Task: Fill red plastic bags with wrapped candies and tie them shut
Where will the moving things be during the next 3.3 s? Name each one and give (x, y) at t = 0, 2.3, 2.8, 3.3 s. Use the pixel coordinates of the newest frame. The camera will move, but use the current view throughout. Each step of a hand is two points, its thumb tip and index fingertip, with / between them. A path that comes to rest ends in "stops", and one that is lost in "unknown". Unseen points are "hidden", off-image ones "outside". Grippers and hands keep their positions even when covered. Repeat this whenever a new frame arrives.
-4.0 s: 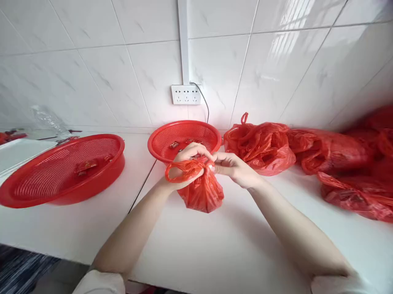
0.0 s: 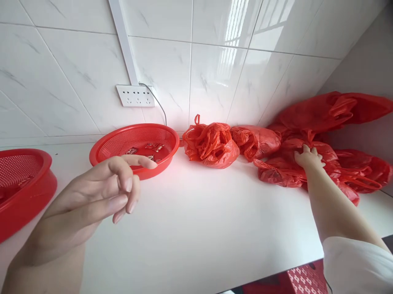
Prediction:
red plastic bag with handles: hidden (122, 172) (134, 182) (149, 193)
crumpled red plastic bag: hidden hidden (216, 93) (230, 129)
left hand: (123, 195)/(122, 194) (107, 171)/(109, 176) unknown
right hand: (293, 144)/(299, 143) (186, 147)/(183, 153) (217, 116)/(213, 113) (182, 173)/(164, 169)

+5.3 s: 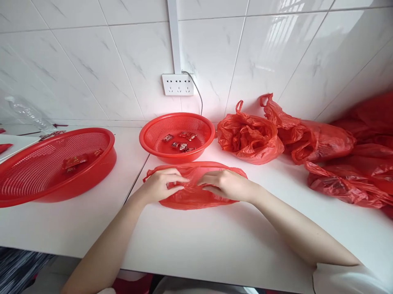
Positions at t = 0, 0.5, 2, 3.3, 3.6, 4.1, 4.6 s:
red plastic colander basket: (177, 136) (177, 136) (178, 116) (156, 107) (178, 113) (170, 116) (165, 114)
dark red wrapped candy: hidden hidden hidden hidden (189, 155) (191, 163) (181, 181)
left hand: (181, 187)/(189, 182) (180, 200)/(189, 169) (177, 168)/(182, 161) (169, 164)/(171, 158) (178, 169)/(181, 166) (174, 166)/(179, 161) (172, 164)/(175, 159)
right hand: (207, 189)/(199, 188) (207, 198)/(199, 165) (203, 157)/(199, 156) (197, 165)/(191, 168) (190, 173)/(185, 160) (195, 165)/(186, 162) (195, 169)/(193, 171)

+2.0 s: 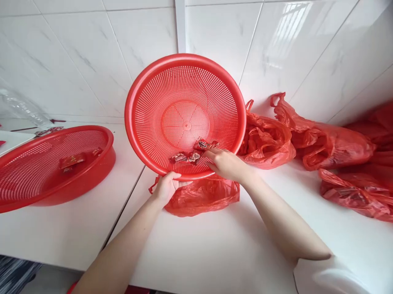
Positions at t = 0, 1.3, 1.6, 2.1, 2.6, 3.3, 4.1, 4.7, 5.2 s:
red plastic colander basket: (185, 117) (160, 106) (186, 113) (176, 117) (171, 115) (190, 114) (179, 108) (182, 107) (200, 113)
dark red wrapped candy: hidden hidden (195, 160) (199, 170) (186, 191) stops
red and white wrapped candy: hidden hidden hidden (188, 156) (188, 156) (194, 160) (200, 166) (210, 193) (210, 193)
red, black and white wrapped candy: hidden (201, 151) (201, 151) (201, 151) (201, 151) (201, 151) (201, 151) (201, 151) (210, 161)
left hand: (181, 174)/(187, 165) (172, 168)/(175, 162) (182, 174)/(185, 172) (177, 171)/(184, 166) (175, 169)/(179, 163) (184, 176)/(188, 171) (179, 172)/(185, 167) (180, 173)/(185, 169) (182, 176)/(189, 172)
right hand: (210, 161)/(205, 160) (203, 171)/(197, 174) (196, 180)/(190, 165) (203, 173)/(192, 168) (201, 176)/(198, 178) (195, 174)/(191, 161) (203, 167)/(194, 159) (215, 171)/(210, 174) (205, 179)/(201, 165)

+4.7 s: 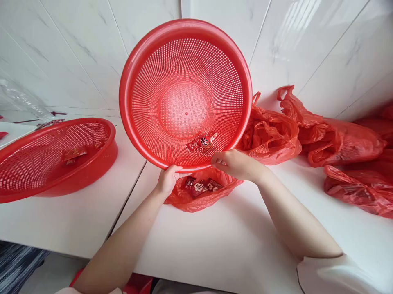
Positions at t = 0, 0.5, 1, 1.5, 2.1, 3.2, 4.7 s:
red plastic colander basket: (185, 96) (204, 103) (186, 108) (183, 104) (201, 108) (196, 105) (193, 98)
red, black and white wrapped candy: (206, 144) (215, 153) (212, 156) (215, 157) hidden hidden hidden
red wrapped candy: (193, 145) (193, 145) (193, 145) (193, 145) (193, 145) (193, 145) (195, 165)
red candy packet with white lettering: (212, 136) (212, 136) (212, 136) (212, 136) (213, 148) (210, 145) (209, 145)
right hand: (217, 165)/(213, 168) (208, 172)/(203, 159) (210, 153)/(203, 152) (212, 156)/(206, 158) (218, 136)/(215, 138) (205, 150)/(205, 153) (202, 169)/(189, 163)

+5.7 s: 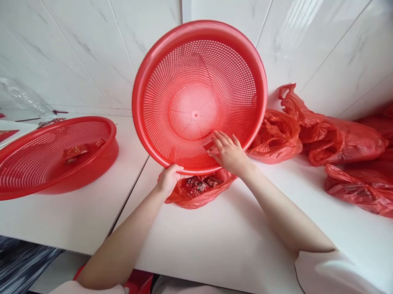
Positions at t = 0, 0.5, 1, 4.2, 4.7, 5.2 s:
red plastic colander basket: (200, 98) (191, 102) (182, 97) outside (44, 171) outside
red plastic colander basket: (58, 158) (58, 158) (58, 158) (185, 133) (187, 134) (185, 128)
red candy packet with white lettering: (211, 149) (202, 162) (204, 174) hidden (180, 177) (180, 177)
left hand: (183, 167)/(187, 165) (178, 163)/(184, 161) (176, 162)/(182, 159) outside outside (131, 165)/(118, 173)
right hand: (209, 154)/(208, 142) (205, 171)/(196, 158) (203, 171)/(201, 169) (136, 196)/(136, 180) (106, 178)/(107, 159) (162, 197)/(150, 193)

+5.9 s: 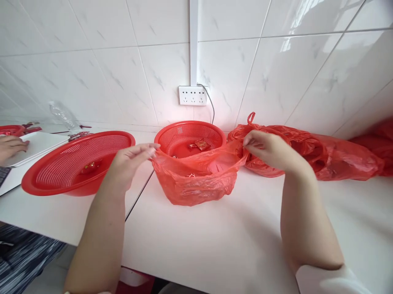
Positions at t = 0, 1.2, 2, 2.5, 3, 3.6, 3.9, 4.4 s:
red plastic bag with handles: (196, 177) (200, 180) (203, 181) (222, 160) (220, 185) (245, 200) (300, 206) outside
left hand: (154, 150)/(155, 157) (204, 139)/(214, 146) (204, 149)/(218, 137) (177, 135)/(187, 127) (193, 157)/(197, 158) (191, 154)/(197, 147) (188, 154)/(193, 147) (194, 162)/(202, 157)
right hand: (248, 147)/(245, 147) (224, 170)/(219, 174) (221, 148)/(217, 151) unknown

